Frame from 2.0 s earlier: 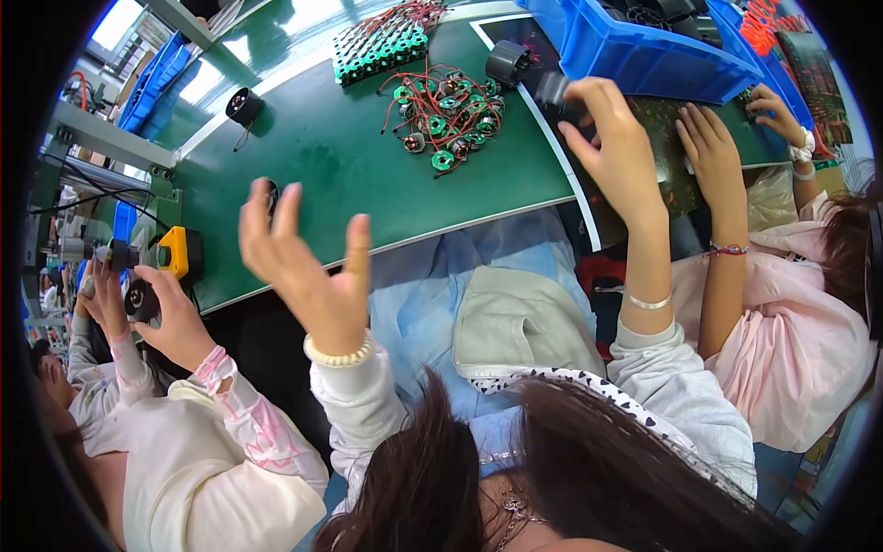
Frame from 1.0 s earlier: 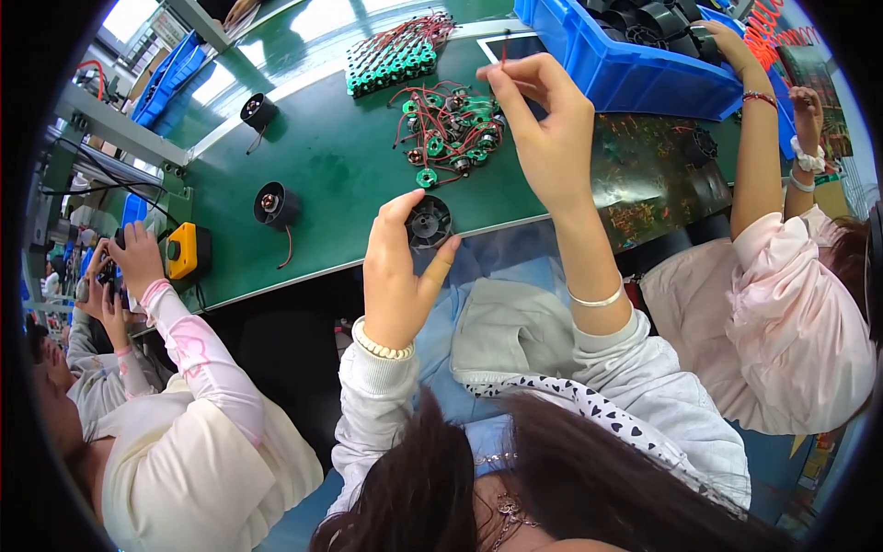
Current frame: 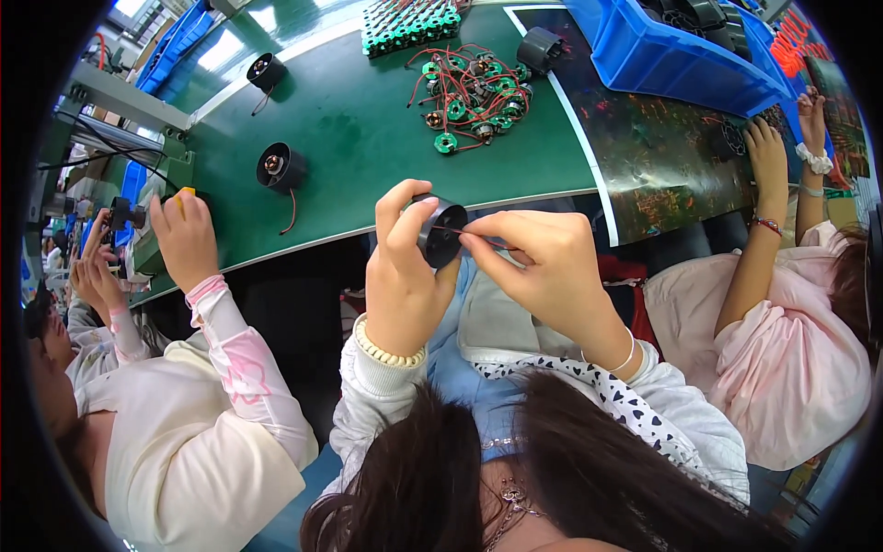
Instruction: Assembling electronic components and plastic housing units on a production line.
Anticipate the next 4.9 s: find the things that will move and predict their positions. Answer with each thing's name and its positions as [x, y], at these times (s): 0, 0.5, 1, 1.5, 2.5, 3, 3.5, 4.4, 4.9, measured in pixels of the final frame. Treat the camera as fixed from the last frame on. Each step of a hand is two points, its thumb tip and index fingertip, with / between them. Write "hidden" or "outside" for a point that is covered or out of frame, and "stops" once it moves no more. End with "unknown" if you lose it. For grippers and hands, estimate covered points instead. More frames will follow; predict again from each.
black round plastic housing: [440, 232] [449, 240] [455, 235] [459, 268] [492, 210] [254, 165] stops
black round plastic housing: [538, 48] [538, 48] [538, 48] [538, 48] [538, 48] [538, 48] [538, 48] [538, 48] [578, 67]
black round plastic housing: [726, 141] [726, 141] [726, 141] [726, 141] [726, 141] [721, 142] [523, 191] [289, 142] [289, 142]
green motor board with red wires: [505, 248] [480, 238] [477, 231] [484, 258] [512, 216] [246, 162] stops
left hand: [458, 240]/[430, 203] [463, 258]/[457, 213] [449, 264]/[445, 213] [467, 294]/[452, 242] [507, 262]/[504, 198] [342, 191]/[287, 169] [528, 207]/[504, 159] [525, 36]/[513, 0] [562, 81]/[560, 54]
right hand: [479, 243]/[476, 236] [465, 243]/[461, 225] [480, 241]/[473, 224] [476, 278]/[469, 255] [526, 237]/[521, 224] [715, 143]/[728, 123] [512, 212]/[513, 183] [555, 84]/[556, 78] [598, 74]/[592, 68]

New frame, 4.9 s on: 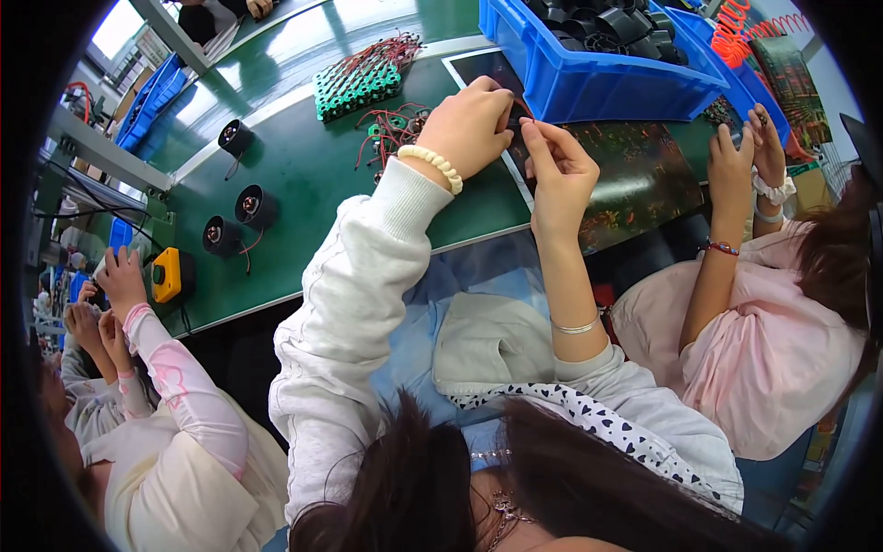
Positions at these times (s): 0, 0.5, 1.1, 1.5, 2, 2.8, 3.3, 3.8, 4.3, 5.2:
black round plastic housing: [516, 121] [536, 119] [411, 267] [404, 272] [410, 281] [433, 304] [458, 312] [343, 253] [230, 221] [230, 221]
green motor board with red wires: hidden hidden [497, 296] [473, 304] [470, 297] [467, 287] [395, 264] [341, 247] [225, 220] [225, 220]
left hand: [502, 138]/[497, 111] [522, 129]/[529, 92] [439, 277]/[405, 218] [428, 285]/[382, 235] [427, 295]/[414, 249] [444, 328]/[421, 271] [478, 323]/[466, 279] [368, 261]/[341, 219] [151, 293]/[121, 246] [174, 262]/[171, 254]
right hand: [528, 127]/[523, 121] [551, 126]/[548, 118] [466, 284]/[456, 271] [453, 292]/[442, 284] [430, 284]/[427, 282] [445, 310]/[434, 283] [446, 314]/[436, 283] [442, 289]/[426, 263] [823, 401]/[820, 310] [820, 336]/[820, 264]

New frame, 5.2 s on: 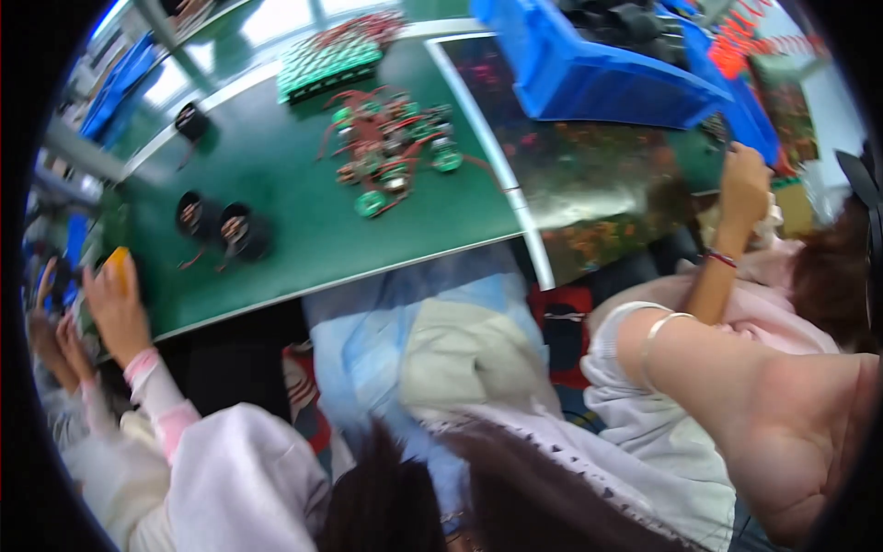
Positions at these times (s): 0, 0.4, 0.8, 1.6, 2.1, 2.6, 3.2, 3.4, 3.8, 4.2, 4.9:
left hand: [121, 271]/[118, 262] [172, 243]/[169, 201] [163, 256]/[162, 223] [148, 294]/[135, 263] [281, 198]/[259, 158] [310, 200]/[292, 165] [306, 198]/[293, 167] [307, 203]/[296, 174] [306, 202]/[296, 177] [309, 202]/[298, 179] [392, 186]/[336, 117]
right hand: [823, 364]/[827, 293] [804, 314]/[811, 234] [812, 305]/[821, 250] [581, 19]/outside [591, 12]/outside outside [572, 0]/outside [575, 5]/outside [579, 10]/[574, 6] outside [392, 142]/[391, 126]

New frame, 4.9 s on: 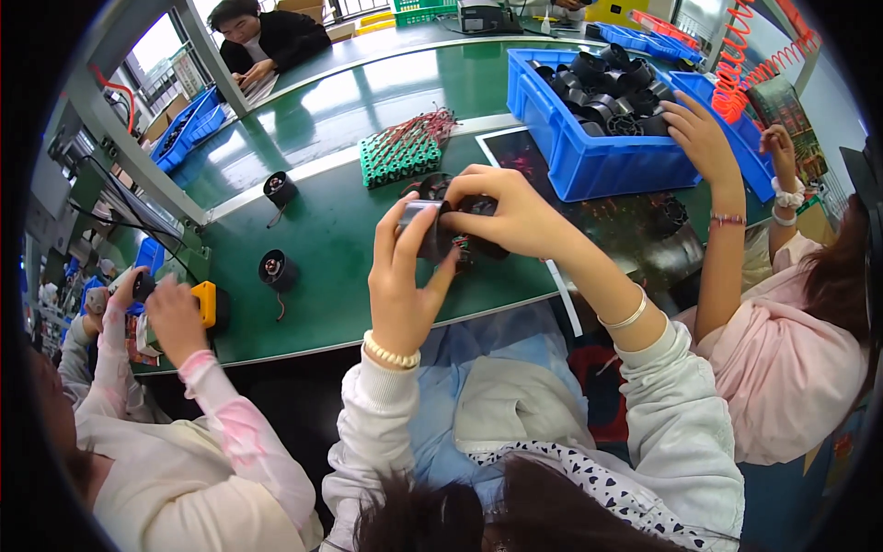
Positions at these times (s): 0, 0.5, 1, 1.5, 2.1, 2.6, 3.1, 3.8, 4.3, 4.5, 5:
black round plastic housing: [422, 229] [385, 254] [392, 262] [402, 267] [409, 272] [409, 274] [427, 333] [427, 348] [444, 335] stops
black round plastic housing: [439, 190] [491, 172] [490, 180] stops
black round plastic housing: [477, 224] [514, 185] [532, 200] stops
green motor board with red wires: hidden hidden hidden hidden [490, 200] [546, 232] [502, 336] [501, 344] [489, 342] [485, 341] [466, 338]
left hand: [459, 255]/[424, 204] [407, 269]/[357, 238] [418, 278]/[377, 240] [424, 285]/[394, 243] [426, 290]/[403, 243] [429, 300]/[402, 251] [446, 352]/[421, 293] [450, 361]/[418, 312] [446, 365]/[437, 313] [451, 373]/[437, 316] [444, 370]/[438, 320]
right hand: [458, 223]/[457, 212] [503, 192]/[507, 184] [499, 249]/[511, 236] [521, 211]/[523, 205] [511, 193]/[509, 190] [506, 237]/[504, 236] [485, 336]/[481, 328] [489, 340]/[484, 336] [469, 350]/[458, 342] [476, 344]/[464, 333] [469, 352]/[458, 333]

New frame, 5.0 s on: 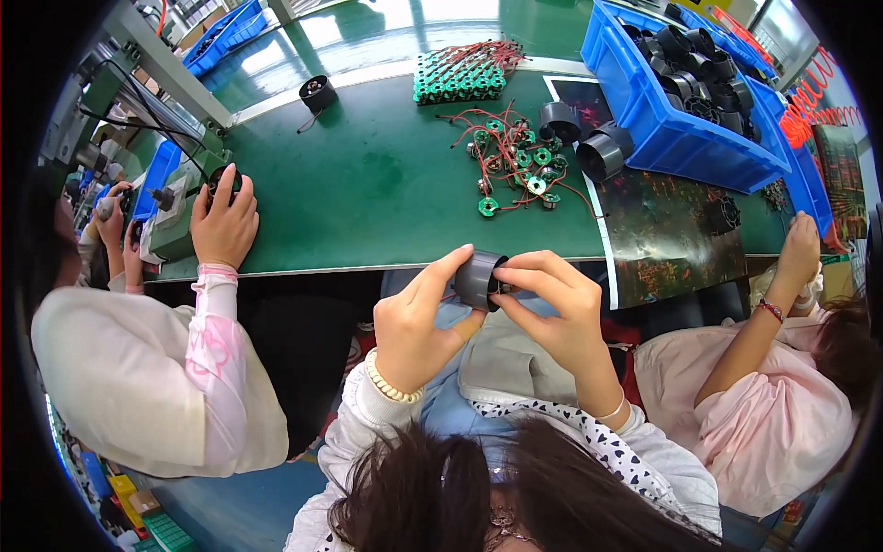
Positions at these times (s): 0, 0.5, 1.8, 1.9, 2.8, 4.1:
black round plastic housing: [480, 280] [503, 334] [384, 223] [289, 182] stops
black round plastic housing: [722, 214] [722, 214] [724, 213] [724, 213] [334, 193] [331, 180]
black round plastic housing: [600, 156] [600, 156] [600, 156] [600, 156] [595, 154] [456, 242]
green motor board with red wires: [504, 284] hidden [381, 217] [336, 194] stops
left hand: [469, 313]/[477, 258] [506, 345]/[500, 283] [410, 236]/[371, 185] [371, 210]/[316, 170] [366, 199]/[321, 159] [483, 260]/[451, 210]
right hand: [501, 299]/[496, 277] [513, 336]/[509, 309] [695, 209]/[716, 186] [717, 210]/[732, 194] [601, 174]/[606, 137] [604, 208]/[595, 199]

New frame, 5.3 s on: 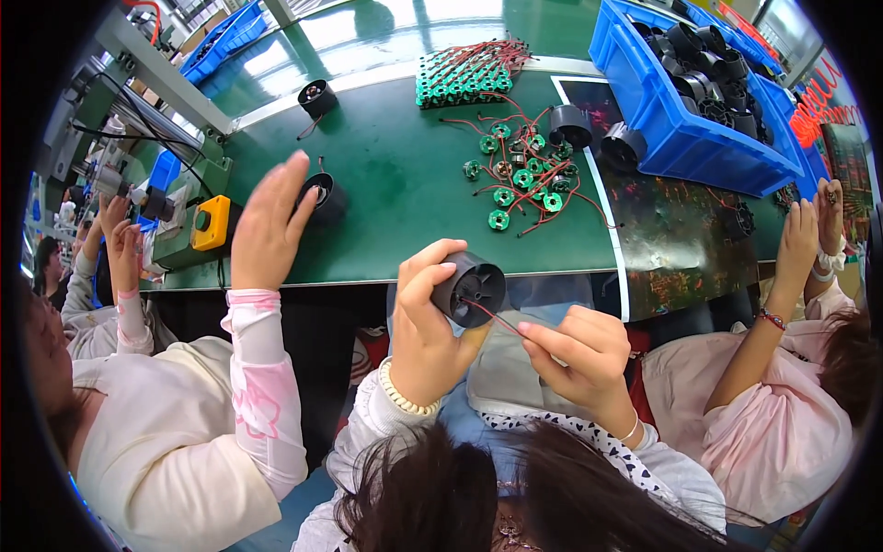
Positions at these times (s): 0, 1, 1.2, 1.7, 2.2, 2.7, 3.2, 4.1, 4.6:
black round plastic housing: [570, 127] [570, 127] [570, 127] [570, 127] [570, 127] [570, 127] [570, 127] [498, 258] [491, 296]
black round plastic housing: [469, 288] [560, 344] [574, 346] [565, 291] [356, 209] [260, 200] stops
black round plastic housing: [737, 219] [737, 219] [737, 219] [737, 219] [730, 232] [527, 293] [299, 185] stops
green motor board with red wires: [555, 352] hidden hidden [585, 293] [349, 203] [253, 196] stops
green motor board with red wires: hidden hidden hidden hidden hidden hidden [568, 179] [619, 340] [595, 351]
left hand: [496, 307]/[456, 261] [546, 365]/[550, 307] [585, 359]/[582, 309] [523, 321]/[541, 254] [395, 234]/[350, 192] [529, 297]/[518, 277] [495, 169]/[480, 103] [517, 301]/[493, 197] [524, 334]/[477, 258]
right hand: [530, 336]/[525, 324] [563, 347]/[566, 320] [542, 340]/[547, 323] [564, 298]/[570, 275] [718, 227]/[728, 209] [530, 300]/[528, 252] [590, 190]/[585, 183] [564, 321]/[586, 314] [531, 334]/[543, 327]

